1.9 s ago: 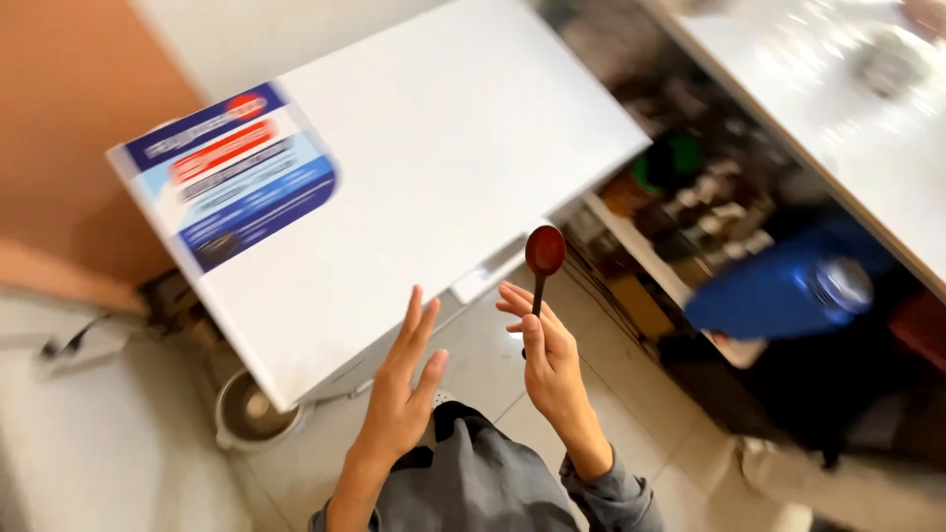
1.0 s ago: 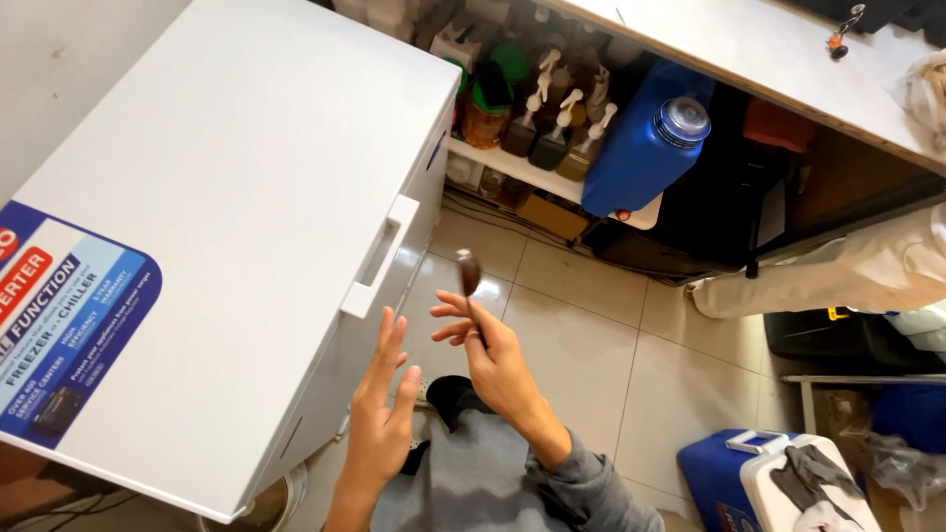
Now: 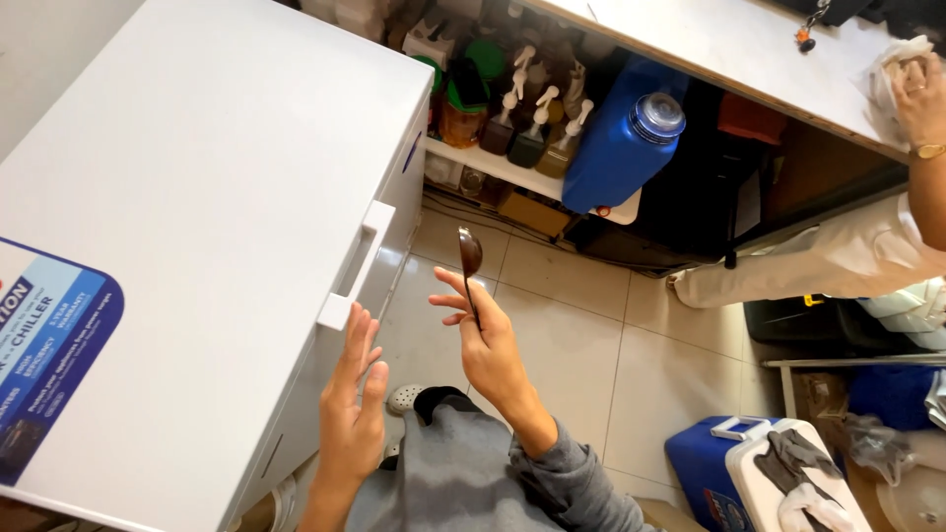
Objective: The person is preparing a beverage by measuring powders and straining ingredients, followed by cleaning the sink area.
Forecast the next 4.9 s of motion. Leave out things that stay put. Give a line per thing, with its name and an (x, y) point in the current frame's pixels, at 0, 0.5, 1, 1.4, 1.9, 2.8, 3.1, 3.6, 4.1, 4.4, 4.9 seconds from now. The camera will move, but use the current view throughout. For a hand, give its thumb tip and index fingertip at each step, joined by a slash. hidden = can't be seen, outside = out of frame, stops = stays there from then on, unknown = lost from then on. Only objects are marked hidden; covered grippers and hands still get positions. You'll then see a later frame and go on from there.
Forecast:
dark red measuring spoon: (470, 275) (428, 263) (397, 275) (419, 279) (402, 272) outside outside outside outside outside outside
left hand: (383, 369)/(363, 314) (297, 389)/(256, 341) (257, 434)/(205, 396) (300, 409)/(258, 365) (294, 408)/(253, 367) outside outside outside outside outside outside
right hand: (465, 324)/(443, 274) (433, 318)/(397, 273) (408, 328)/(366, 280) (428, 330)/(391, 283) (415, 323)/(375, 278) outside outside outside outside outside outside

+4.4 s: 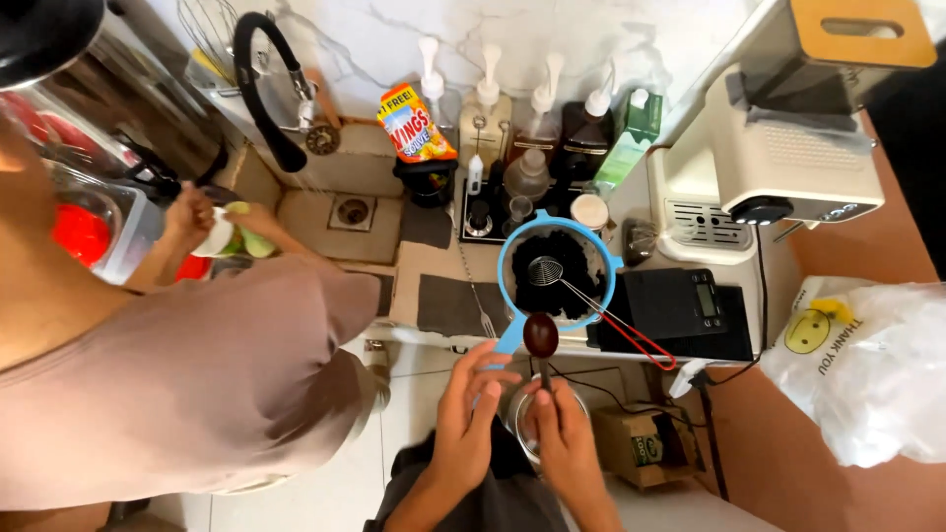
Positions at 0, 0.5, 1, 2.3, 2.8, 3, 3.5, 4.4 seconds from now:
dark red measuring spoon: (542, 356) (599, 303) (742, 320) (631, 283) (718, 286) (645, 298) (582, 296) (517, 261)
long twisted metal bar spoon: (475, 290) (475, 290) (484, 304) (459, 227) (463, 249) (496, 251) (543, 270) (486, 256)
left hand: (498, 389)/(495, 345) (460, 317)/(466, 294) (480, 262)/(459, 262) (459, 260)/(464, 261) (457, 278)/(465, 277) (475, 284)/(484, 300) (542, 327)/(519, 321) (499, 304)/(483, 306)
right hand: (541, 395)/(525, 393) (600, 340)/(582, 330) (728, 365)/(715, 346) (629, 323)/(612, 307) (722, 327)/(699, 328) (664, 345)/(636, 339) (553, 324)/(558, 313) (624, 351)/(625, 313)

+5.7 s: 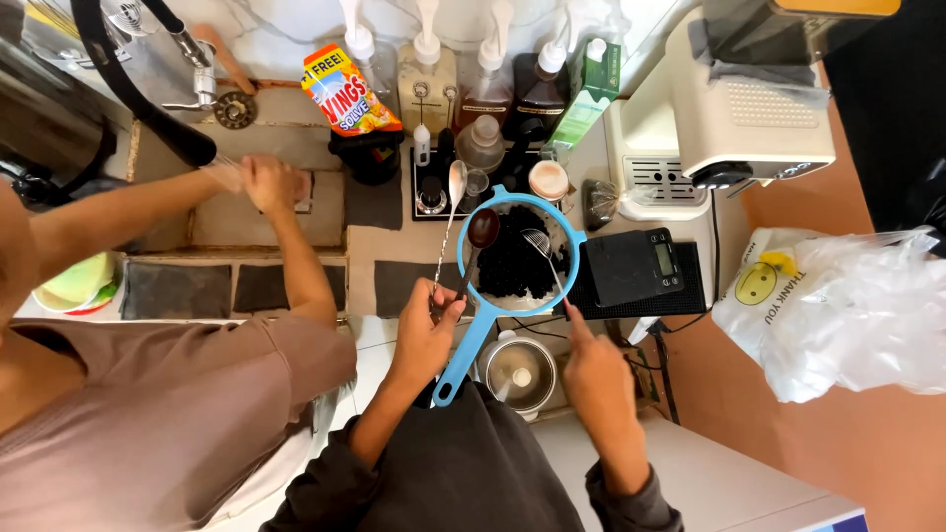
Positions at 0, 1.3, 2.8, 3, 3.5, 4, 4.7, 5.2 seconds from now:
dark red measuring spoon: (476, 253) (478, 264) (468, 257) (467, 259) (476, 267) (473, 273) (474, 271) (487, 271)
long twisted metal bar spoon: (442, 254) (449, 260) (437, 260) (437, 260) (446, 267) (445, 273) (445, 272) (460, 269)
small red-handled wire skimmer: (556, 276) (528, 294) (518, 310) stops
left hand: (460, 306)/(442, 307) (464, 315)/(447, 318) (454, 317)/(439, 318) (454, 319)/(438, 319) (460, 324)/(446, 324) (460, 330)/(446, 331) (460, 326)/(445, 328) (469, 326)/(457, 326)
right hand: (577, 340)/(576, 305) (541, 373)/(539, 323) (617, 305)/(607, 299) (613, 298)/(606, 296) (612, 298)/(605, 296) (606, 292)/(600, 294) (524, 400)/(523, 390) (524, 404)/(536, 409)

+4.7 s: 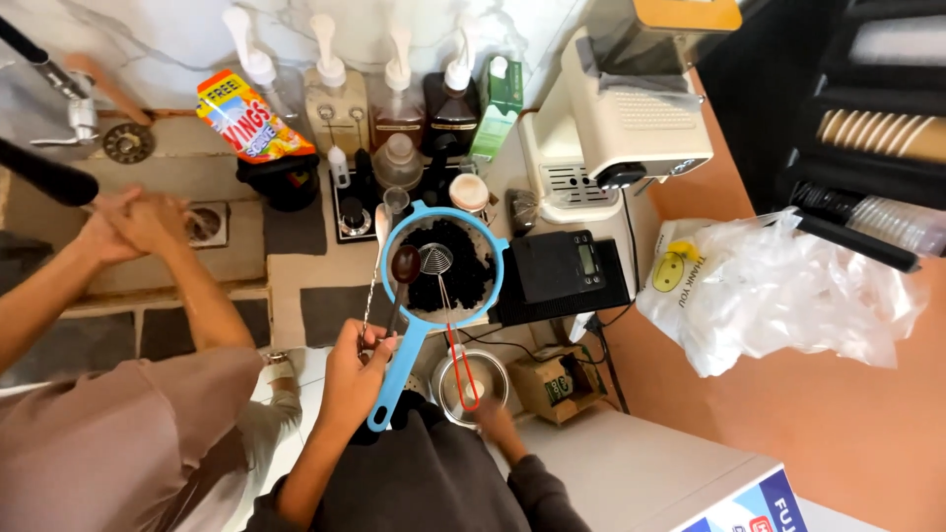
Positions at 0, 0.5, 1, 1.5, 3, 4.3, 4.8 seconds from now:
dark red measuring spoon: (401, 287) (414, 286) (403, 279) (411, 284) (401, 290) (328, 286) (268, 255)
long twisted metal bar spoon: (371, 291) (386, 286) (374, 281) (379, 276) (373, 284) (327, 318) (253, 246)
left hand: (392, 344)/(376, 348) (401, 343)/(388, 344) (391, 338)/(376, 337) (400, 338)/(383, 335) (393, 345)/(381, 336) (347, 349)/(328, 322) (140, 239)/(138, 228)
right hand: (477, 412)/(475, 402) (478, 415)/(490, 419) (469, 418)/(467, 428) (476, 420)/(471, 429) (473, 417)/(464, 422) (323, 334)/(329, 339) (285, 284)/(276, 298)

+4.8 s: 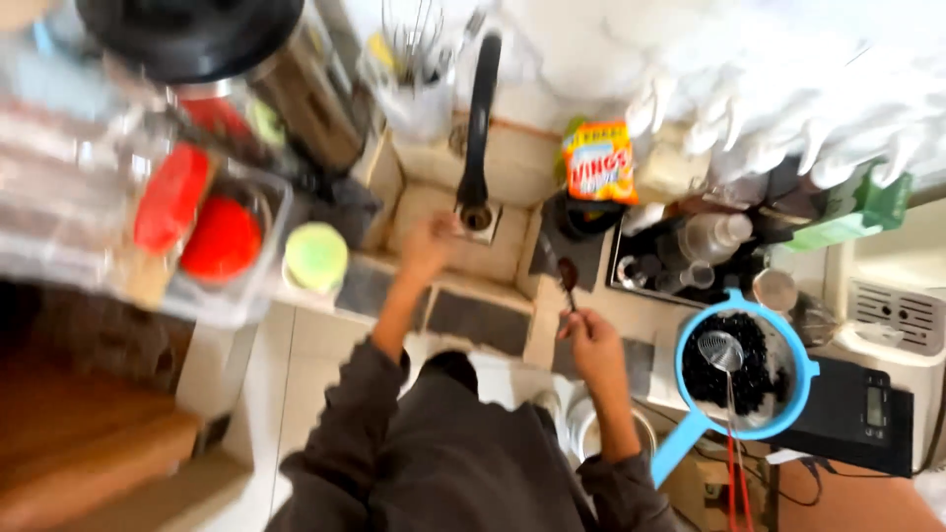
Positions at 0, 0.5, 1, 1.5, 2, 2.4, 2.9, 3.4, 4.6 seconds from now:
dark red measuring spoon: (569, 287) (513, 253) (490, 243) (490, 235) (482, 215) (468, 186) (433, 246) (419, 227) (456, 258)
long twisted metal bar spoon: (559, 273) (505, 248) (482, 248) (484, 262) (483, 235) (466, 206) (441, 275) (431, 278) (459, 284)
round yellow-green sponge: (315, 253) (315, 253) (315, 253) (315, 253) (315, 253) (310, 244) (418, 218) (415, 219) (434, 226)
left hand: (457, 227)/(456, 217) (454, 147)/(459, 153) (475, 217)/(476, 209) (476, 225)/(479, 207) (426, 225)/(426, 220) (335, 255)/(322, 249) (427, 211)/(439, 224) (401, 204)/(418, 226) (424, 201)/(437, 221)
right hand: (576, 319)/(561, 326) (512, 274)/(514, 267) (490, 261)/(488, 257) (496, 254)/(487, 246) (482, 235)/(477, 241) (472, 204)/(459, 219) (430, 246)/(428, 248) (419, 258)/(411, 252) (459, 290)/(449, 291)

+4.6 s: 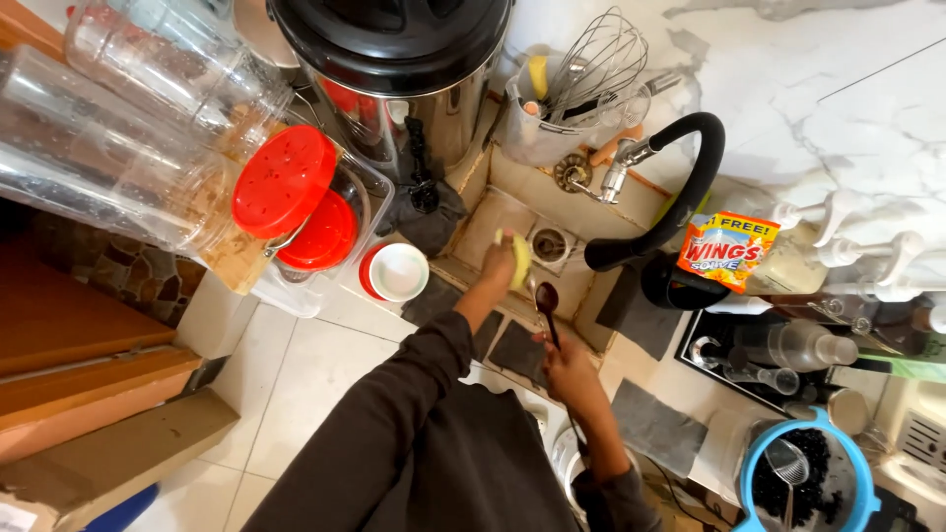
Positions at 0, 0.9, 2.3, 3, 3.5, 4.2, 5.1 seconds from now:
dark red measuring spoon: (550, 312) (559, 317) (548, 303) (570, 289) (571, 290) (573, 294) (793, 334)
long twisted metal bar spoon: (547, 340) (633, 404) (603, 352) (565, 328) (556, 370) (601, 239) (741, 319)
round yellow-green sponge: (517, 260) (561, 293) (537, 290) (490, 256) (549, 275) (571, 263) (511, 296)
left hand: (512, 230)/(514, 248) (541, 298)/(551, 289) (524, 294)/(544, 283) (468, 239)/(479, 239) (548, 278)/(557, 276) (578, 281)/(565, 235) (501, 296)/(505, 294)
right hand: (547, 347)/(534, 343) (577, 340)/(569, 322) (566, 320)/(552, 301) (574, 317)/(568, 321) (550, 302)/(541, 307) (577, 239)/(575, 254) (939, 379)/(908, 354)

